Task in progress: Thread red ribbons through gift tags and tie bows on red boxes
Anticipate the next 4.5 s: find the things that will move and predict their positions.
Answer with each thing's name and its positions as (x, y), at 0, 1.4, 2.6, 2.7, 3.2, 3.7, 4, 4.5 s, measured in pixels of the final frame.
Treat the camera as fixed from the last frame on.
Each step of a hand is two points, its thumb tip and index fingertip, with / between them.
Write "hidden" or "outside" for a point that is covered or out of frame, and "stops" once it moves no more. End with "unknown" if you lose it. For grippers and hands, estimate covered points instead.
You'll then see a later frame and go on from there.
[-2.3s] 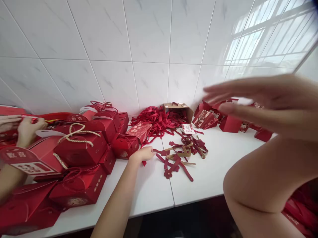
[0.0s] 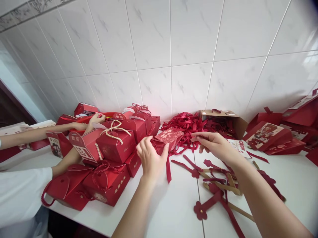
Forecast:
red floral gift box with gold characters: (168, 139) (168, 139) (169, 113) (179, 111) (206, 136) (197, 140) (200, 145) (203, 151)
small red box with round gold emblem: (157, 148) (166, 154) (188, 163) stops
dark red handle strap: hidden (238, 153) (235, 137) (233, 144) (219, 147) (208, 140) (217, 139) (219, 147)
left hand: (166, 144)/(155, 138) (166, 149)/(155, 139) (162, 112)/(166, 112) (168, 111)/(173, 112) (193, 119)/(194, 108) (196, 119)/(195, 122) (205, 129)/(206, 125) (206, 135)/(211, 134)
right hand: (196, 137)/(190, 137) (241, 155)/(237, 159) (234, 136)/(235, 138) (230, 142)/(232, 144) (214, 127)/(217, 128) (200, 134)/(204, 135) (211, 136)/(216, 137) (218, 140)/(218, 145)

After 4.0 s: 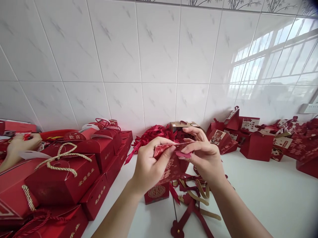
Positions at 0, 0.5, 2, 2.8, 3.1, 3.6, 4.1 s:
red floral gift box with gold characters: (171, 162) (174, 168) (176, 160) (177, 159) (178, 160) (174, 167) (179, 162)
dark red handle strap: (183, 155) (185, 163) (182, 166) (180, 163) (181, 164) (185, 170) hidden
left hand: (173, 147)/(173, 143) (174, 154)/(177, 152) (172, 158)/(178, 157) (174, 159)/(180, 158) (175, 160)/(181, 161) (180, 164)/(181, 159) (185, 155)/(167, 133)
right hand: (178, 153)/(182, 154) (184, 156)/(183, 162) (186, 156)/(179, 166) (184, 153)/(178, 163) (185, 157)/(180, 166) (180, 159)/(187, 152) (180, 155)/(189, 162)

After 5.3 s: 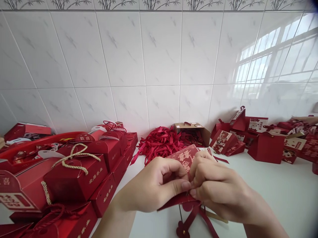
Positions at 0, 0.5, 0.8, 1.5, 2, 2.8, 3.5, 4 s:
red floral gift box with gold characters: (184, 173) (189, 159) (190, 159) (178, 181) (188, 181) (188, 181) (187, 165) (182, 157)
dark red handle strap: hidden (185, 155) (174, 149) (171, 160) (177, 172) (177, 174) (183, 193) (178, 191)
left hand: (193, 182)/(183, 192) (188, 159)/(173, 163) (176, 151)/(171, 152) (173, 155)/(178, 153) (179, 165)/(192, 163) (185, 169)/(193, 169) (186, 178)/(199, 181) (183, 178)/(201, 178)
right hand: (196, 187)/(201, 207) (198, 145)/(206, 151) (199, 143)/(210, 151) (197, 181)/(204, 188) (203, 179)/(208, 184) (201, 177)/(207, 179) (206, 177)/(208, 179) (200, 173)/(198, 173)

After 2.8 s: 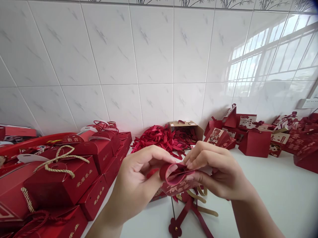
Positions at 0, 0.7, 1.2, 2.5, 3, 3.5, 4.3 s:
red floral gift box with gold characters: (178, 180) (178, 164) (172, 155) (166, 175) (209, 169) (253, 163) (253, 163)
red gift box with cartoon wedding couple: hidden hidden hidden hidden (115, 117) (115, 117) (130, 157)
dark red handle strap: (168, 173) (173, 192) (169, 190) (157, 137) (203, 156) (268, 181) (268, 181)
left hand: (173, 168)/(178, 168) (173, 178)/(184, 180) (170, 177)/(185, 178) (159, 147)/(142, 127) (142, 140)/(130, 126) (153, 180)/(151, 159) (127, 149)/(120, 135)
right hand: (188, 176)/(194, 177) (192, 176)/(192, 178) (186, 172)/(182, 172) (184, 152)/(182, 151) unknown

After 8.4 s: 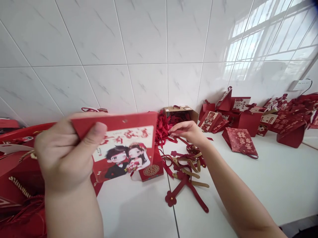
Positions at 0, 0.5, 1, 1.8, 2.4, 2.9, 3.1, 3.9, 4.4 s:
red gift box with cartoon wedding couple: (122, 147) (165, 179) (170, 176) (163, 151) (165, 149) (169, 152) (170, 153) (173, 142) (170, 142)
dark red handle strap: (172, 137) (223, 183) (219, 188) (198, 189) (181, 186) (181, 139) (165, 107) (149, 142) (151, 144)
left hand: (104, 123)/(106, 114) (160, 171)/(182, 165) (166, 169)/(188, 169) (156, 137)/(164, 126) (163, 142)/(173, 129) (161, 138)/(170, 127) (160, 131)/(163, 119) (157, 137)/(158, 135) (158, 139)/(159, 134)
right hand: (169, 133)/(169, 134) (190, 145)/(190, 148) (188, 143)/(188, 150) (183, 134)/(177, 140) (179, 137)/(172, 143) (172, 133)/(181, 114) (171, 127)/(184, 126) (168, 145)/(179, 146) (170, 144)/(181, 145)

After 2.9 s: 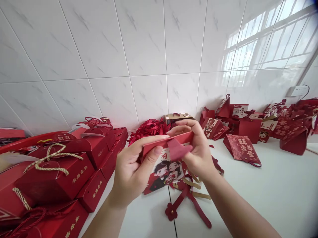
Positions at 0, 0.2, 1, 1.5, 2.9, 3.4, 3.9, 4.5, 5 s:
red gift box with cartoon wedding couple: (166, 163) (169, 164) (171, 153) (168, 153) (165, 164) (168, 166) (165, 160) (157, 169) (157, 165)
dark red handle strap: (178, 149) (163, 119) (148, 153) (150, 155) (159, 173) (161, 174) (162, 166) (165, 161) (163, 155)
left hand: (160, 149)/(167, 139) (159, 142)/(161, 130) (155, 149)/(156, 146) (157, 150)/(157, 146) (155, 164)/(162, 169) (158, 167)/(166, 163) (161, 160)/(160, 146) (157, 158)/(154, 152) (157, 155)/(154, 151)
right hand: (170, 144)/(178, 125) (169, 138)/(181, 137) (166, 156)/(177, 157) (168, 155)/(178, 156) (171, 165)/(184, 168) (175, 165)/(190, 179) (172, 164)/(188, 170) (165, 163)/(161, 155) (164, 158)/(172, 159)

